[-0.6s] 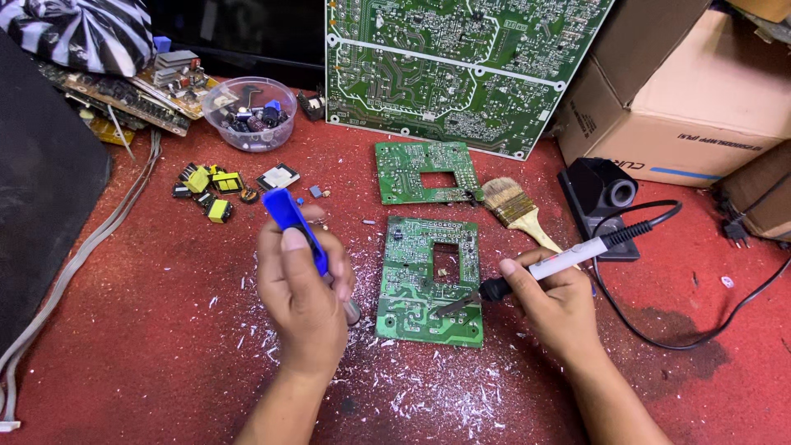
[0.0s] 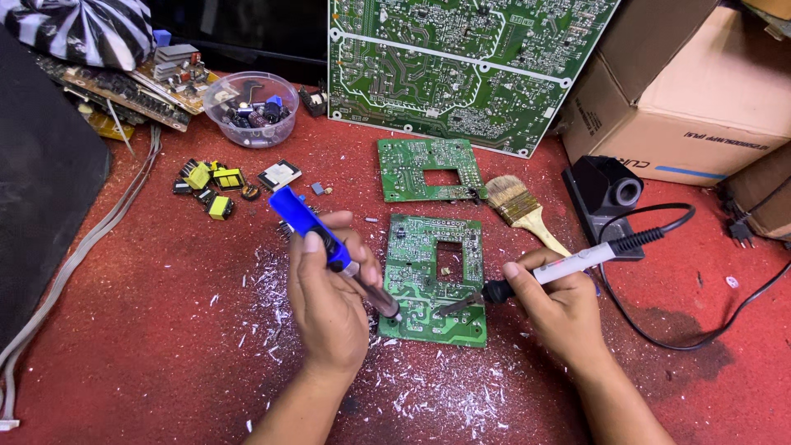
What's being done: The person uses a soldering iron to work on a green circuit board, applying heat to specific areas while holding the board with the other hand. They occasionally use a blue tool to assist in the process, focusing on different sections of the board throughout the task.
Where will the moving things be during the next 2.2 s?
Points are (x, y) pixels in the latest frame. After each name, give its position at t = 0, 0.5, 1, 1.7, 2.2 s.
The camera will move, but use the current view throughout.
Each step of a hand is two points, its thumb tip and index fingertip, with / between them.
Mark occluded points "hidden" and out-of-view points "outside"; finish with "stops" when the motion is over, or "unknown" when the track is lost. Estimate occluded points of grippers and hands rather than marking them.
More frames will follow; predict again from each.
blue and silver desoldering pump: (336, 253) (365, 253) (382, 253) (365, 247) (377, 255)
left hand: (311, 240)/(346, 222) (372, 255)/(382, 228) (395, 257)/(402, 230) (365, 246)/(369, 212) (389, 257)/(384, 221)
right hand: (509, 268)/(512, 281) (500, 288)/(500, 287) (487, 295)/(512, 250) (488, 296)/(516, 228) (497, 292)/(516, 230)

